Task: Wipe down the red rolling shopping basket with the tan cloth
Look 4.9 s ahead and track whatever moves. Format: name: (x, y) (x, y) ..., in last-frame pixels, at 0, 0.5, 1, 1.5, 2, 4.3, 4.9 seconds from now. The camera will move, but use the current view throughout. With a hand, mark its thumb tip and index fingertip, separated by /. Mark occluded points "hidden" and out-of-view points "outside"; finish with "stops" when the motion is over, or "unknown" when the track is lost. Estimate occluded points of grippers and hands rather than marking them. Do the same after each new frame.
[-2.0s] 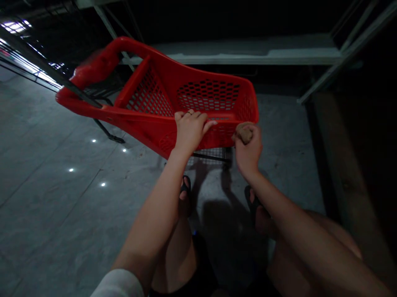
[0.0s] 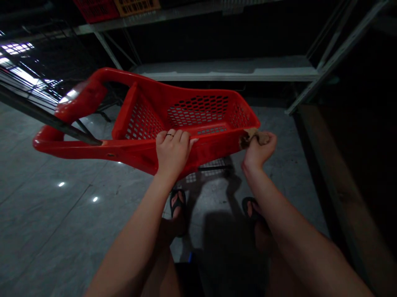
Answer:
red rolling shopping basket: (167, 125) (174, 122) (175, 122) (174, 122) (175, 123) (164, 118) (151, 121)
tan cloth: (253, 138) (241, 140) (229, 143) (217, 146) (206, 152) hidden (169, 149)
left hand: (197, 139)/(189, 140) (197, 137)/(191, 135) (195, 136)/(191, 135) (195, 136)/(192, 135) (196, 136)/(192, 136) (186, 130)/(191, 123) (132, 127)/(137, 129)

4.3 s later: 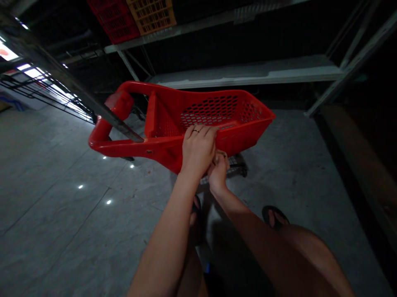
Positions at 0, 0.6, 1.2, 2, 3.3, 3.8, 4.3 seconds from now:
red rolling shopping basket: (189, 124) (177, 127) (184, 128) (192, 134) (216, 139) (223, 143) (226, 145)
tan cloth: hidden (189, 154) (193, 162) (109, 165) (161, 147) (159, 143) (167, 146)
left hand: (210, 135)/(215, 128) (160, 133)/(163, 135) (177, 133)/(180, 133) (103, 173)/(93, 153) (182, 171)/(174, 149) (170, 150)/(159, 134) (184, 151)/(180, 138)

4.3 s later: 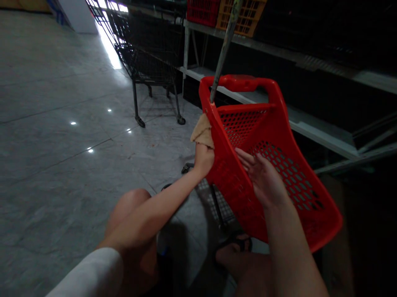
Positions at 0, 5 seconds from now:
red rolling shopping basket: (261, 157) (261, 148)
right hand: (253, 153)/(234, 152) (273, 165)/(272, 151)

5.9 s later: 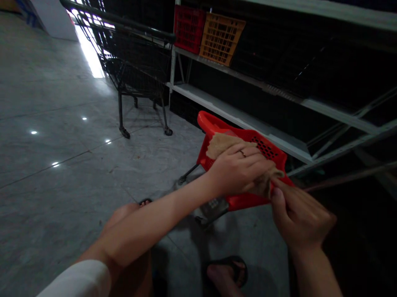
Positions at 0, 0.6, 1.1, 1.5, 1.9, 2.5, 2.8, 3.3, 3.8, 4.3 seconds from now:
red rolling shopping basket: (242, 157) (238, 158) (249, 157) (269, 169) (259, 190) (269, 196) (267, 201) (250, 217) (232, 221) (228, 211)
tan cloth: (239, 157) (243, 157) (230, 145) (269, 199) (231, 195) (283, 187) (281, 213) (284, 279) (275, 189) (283, 227)
left hand: (260, 174)/(272, 169) (281, 185)/(289, 180) (230, 140)/(228, 138) (263, 198)/(266, 181) (225, 197)/(231, 184) (285, 188)/(268, 181) (291, 227)/(285, 211) (292, 291)/(312, 287) (285, 191)/(283, 185) (282, 225)/(295, 234)
right hand: (276, 190)/(263, 183) (294, 185)/(282, 186) (299, 177)/(287, 182) (288, 167)/(273, 174) (311, 192)/(294, 194) (311, 190)/(287, 191) (310, 198)/(289, 194) (334, 225)/(308, 228) (326, 225)/(311, 192) (318, 208)/(299, 188)

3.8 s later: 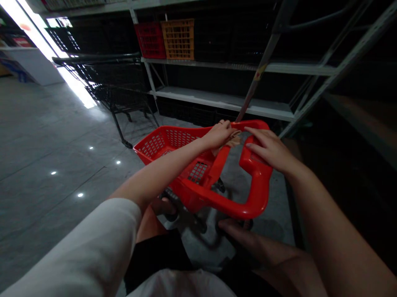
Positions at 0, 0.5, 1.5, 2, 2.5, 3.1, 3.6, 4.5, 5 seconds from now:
red rolling shopping basket: (202, 163) (202, 161) (209, 154) (208, 152) (210, 150) (206, 146) (215, 139) (223, 142) (220, 140)
tan cloth: (231, 139) (228, 154) (170, 156) (195, 164) (208, 174) (183, 154) (200, 150) (201, 135) (196, 151)
left hand: (234, 136)/(237, 135) (226, 153)/(236, 156) (177, 159)/(181, 152) (195, 173)/(196, 160) (210, 181)/(209, 167) (188, 159)/(181, 147) (201, 156)/(198, 144) (198, 133)/(198, 125) (199, 148)/(198, 147)
right hand: (248, 143)/(242, 129) (249, 137)/(242, 131) (238, 140)/(238, 140) (237, 140)/(239, 140) (234, 138)/(238, 138) (217, 152)/(208, 148) (220, 142)/(216, 142) (222, 153)/(218, 146) (195, 145)/(193, 138)

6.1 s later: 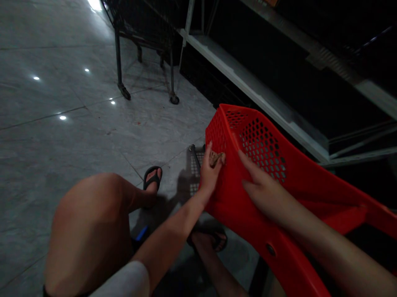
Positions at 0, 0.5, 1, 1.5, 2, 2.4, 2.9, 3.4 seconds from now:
red rolling shopping basket: (273, 186) (271, 182) (267, 182) (264, 184) (259, 175) (262, 187) (273, 222) (273, 258)
tan cloth: (216, 158) (214, 171) (207, 120) (211, 174) (224, 200) (216, 183) (226, 151) (207, 180)
left hand: (221, 158)/(212, 144) (218, 167)/(215, 154) (208, 122)/(207, 111) (215, 173)/(210, 162) (223, 204)/(229, 183) (216, 187)/(210, 165) (222, 153)/(225, 161) (207, 180)/(209, 181)
right hand: (242, 180)/(234, 148) (240, 177)/(233, 146) (238, 181)/(234, 150) (239, 182)/(232, 150) (238, 157)/(233, 137) (238, 172)/(236, 150) (227, 232)/(221, 184) (231, 270)/(214, 250)

